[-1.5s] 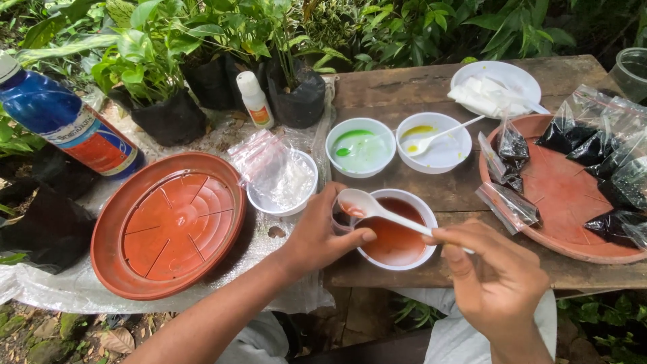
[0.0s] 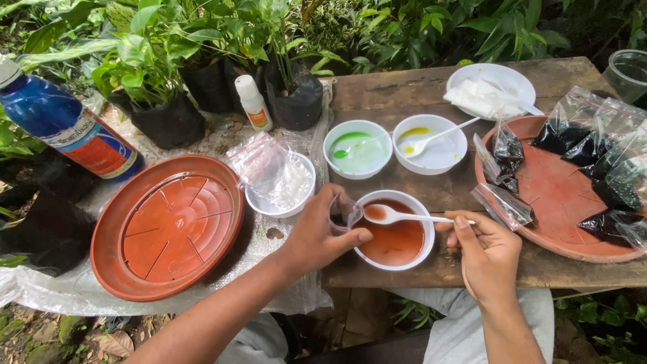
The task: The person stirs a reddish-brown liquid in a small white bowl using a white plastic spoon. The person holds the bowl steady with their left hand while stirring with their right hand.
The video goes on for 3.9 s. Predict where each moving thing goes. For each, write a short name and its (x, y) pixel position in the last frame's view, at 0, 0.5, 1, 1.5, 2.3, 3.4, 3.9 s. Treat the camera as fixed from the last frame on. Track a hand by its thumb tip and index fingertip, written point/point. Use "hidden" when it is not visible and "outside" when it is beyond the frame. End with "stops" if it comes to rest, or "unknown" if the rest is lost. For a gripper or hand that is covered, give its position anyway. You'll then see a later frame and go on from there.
white plastic spoon: (410, 216) (413, 215) (429, 205) (389, 221) (411, 204) (411, 215) (424, 207)
right hand: (457, 218)/(447, 214) (465, 219)/(454, 214) (493, 215)/(481, 209) (434, 235)/(421, 229) (468, 214)/(459, 205) (456, 216)/(448, 212) (487, 215)/(475, 208)

